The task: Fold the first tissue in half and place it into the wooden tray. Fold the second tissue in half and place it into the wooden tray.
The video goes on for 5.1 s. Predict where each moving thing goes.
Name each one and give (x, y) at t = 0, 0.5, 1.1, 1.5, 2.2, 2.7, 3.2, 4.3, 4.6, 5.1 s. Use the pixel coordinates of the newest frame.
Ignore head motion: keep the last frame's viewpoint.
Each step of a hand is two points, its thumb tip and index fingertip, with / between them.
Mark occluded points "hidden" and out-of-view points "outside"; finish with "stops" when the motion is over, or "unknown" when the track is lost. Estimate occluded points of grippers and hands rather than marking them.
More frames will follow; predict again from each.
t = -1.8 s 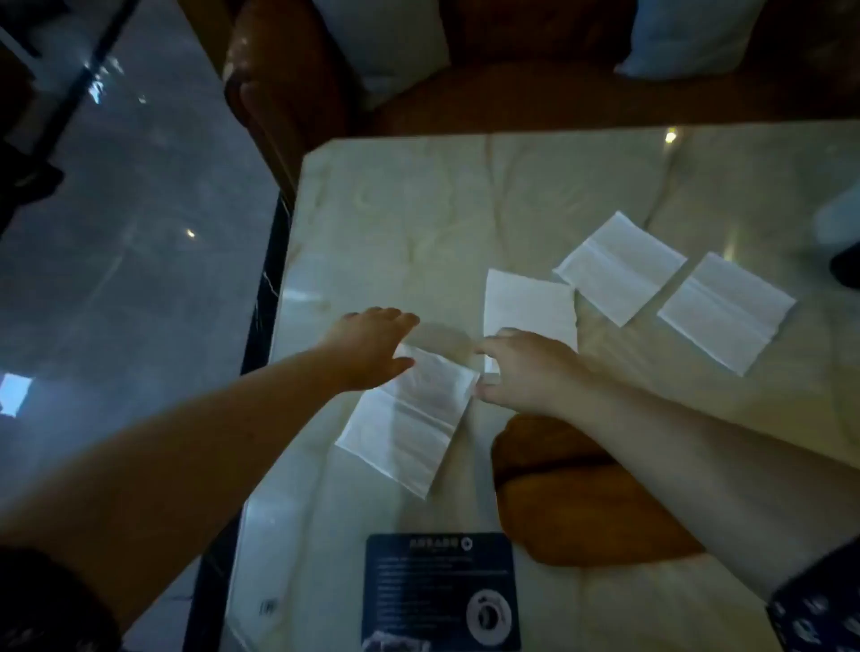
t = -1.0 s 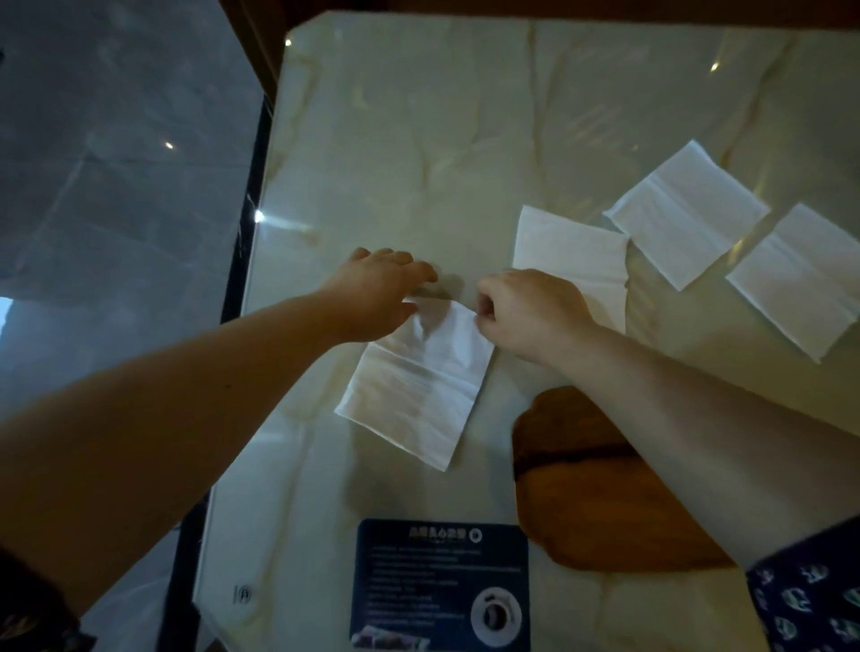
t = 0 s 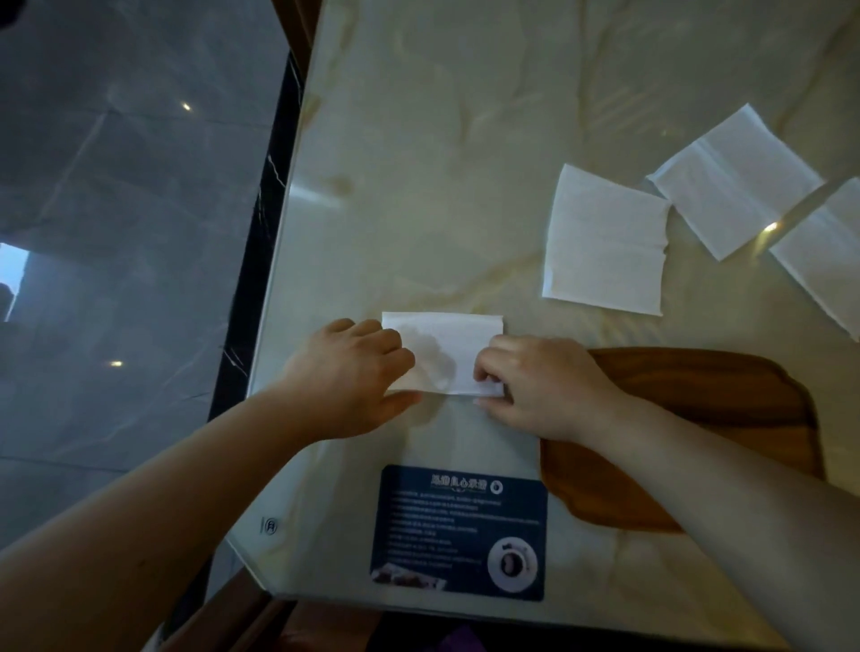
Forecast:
white paper tissue: (442, 354) (443, 352) (493, 362) (585, 408) (692, 438) stops
white paper tissue: (606, 242) (606, 242) (606, 242) (606, 242) (606, 242) (606, 242) (588, 257) (590, 283) (582, 287) (610, 286)
left hand: (415, 388)/(400, 370) (402, 321)/(398, 285) (431, 334)/(429, 333) (535, 360)/(535, 361) (630, 380)/(632, 384) (600, 240)/(592, 228) (578, 184)/(583, 148) (574, 241)/(569, 231) (572, 242)/(569, 225) (598, 237)/(599, 235)
right hand: (473, 394)/(480, 381) (487, 324)/(494, 306) (525, 323)/(534, 317) (630, 386)/(643, 371) (733, 416)/(749, 395) (697, 276)/(712, 264) (638, 195)/(639, 177) (653, 247)/(655, 242) (645, 247)/(651, 243) (688, 245)/(696, 237)

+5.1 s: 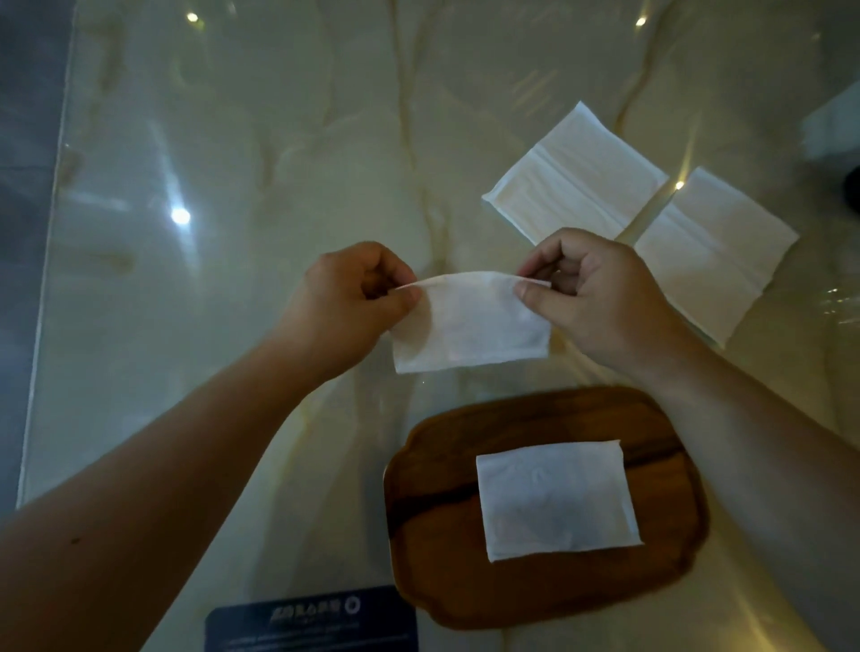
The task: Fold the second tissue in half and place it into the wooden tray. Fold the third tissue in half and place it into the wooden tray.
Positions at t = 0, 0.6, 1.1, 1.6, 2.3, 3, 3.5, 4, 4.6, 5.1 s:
white paper tissue: (470, 321) (549, 468) (547, 498) (543, 480) stops
white paper tissue: (575, 187) (575, 187) (575, 187) (575, 187) (567, 199) (562, 226) (577, 252) (565, 260) (566, 244) (570, 428)
left hand: (415, 289)/(411, 288) (496, 420)/(498, 421) (503, 471)/(516, 471) (539, 374)/(518, 365) (514, 174)/(487, 170) (533, 183)/(529, 112) (531, 241)/(526, 239) (522, 224)/(511, 211) (520, 212)/(521, 213) (520, 386)/(521, 383)
right hand: (512, 285)/(519, 276) (596, 428)/(606, 414) (610, 464)/(614, 458) (647, 354)/(651, 340) (644, 170)/(656, 159) (613, 149)/(613, 147) (627, 242)/(625, 230) (613, 205)/(617, 202) (619, 200)/(628, 195) (629, 379)/(630, 369)

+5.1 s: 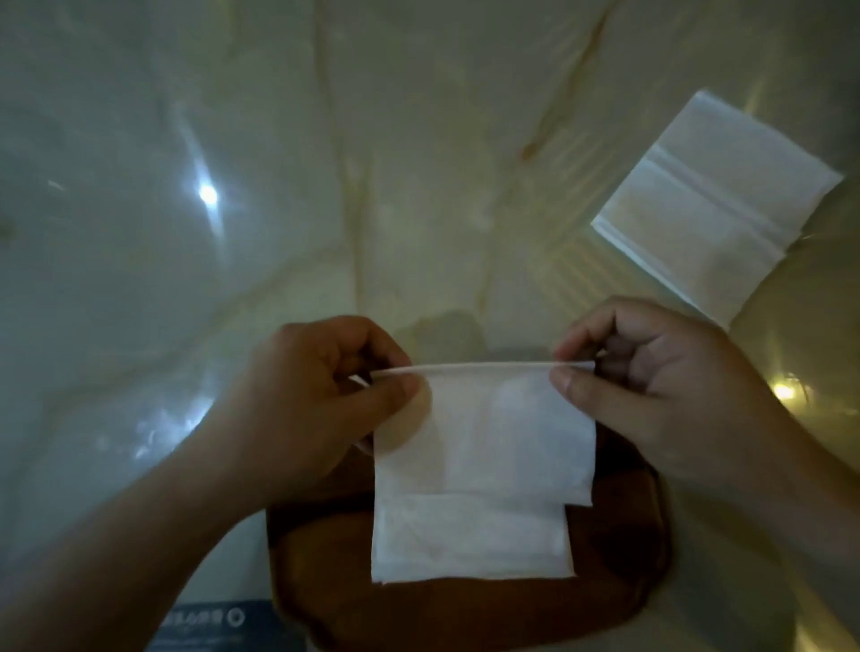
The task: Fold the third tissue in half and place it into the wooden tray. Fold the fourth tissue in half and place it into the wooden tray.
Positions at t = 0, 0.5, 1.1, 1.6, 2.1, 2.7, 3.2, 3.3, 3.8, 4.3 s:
white paper tissue: (484, 432) (469, 512) (467, 473) stops
white paper tissue: (716, 206) (716, 206) (716, 206) (716, 206) (719, 209) (740, 225) (693, 231) (692, 234) (688, 274) (485, 490)
left hand: (413, 378)/(410, 376) (403, 463)/(406, 450) (444, 399)/(414, 359) (666, 163)/(655, 133) (740, 124)/(777, 66) (659, 213)/(661, 196) (648, 167)/(651, 137) (652, 171)/(647, 155) (591, 194)/(599, 183) (411, 423)/(405, 411)
right hand: (546, 374)/(554, 360) (529, 461)/(530, 452) (548, 409)/(563, 378) (781, 171)/(806, 147) (821, 155)/(823, 152) (763, 264)/(769, 234) (756, 230)/(776, 213) (753, 228)/(767, 216) (768, 231)/(786, 219) (563, 437)/(580, 429)

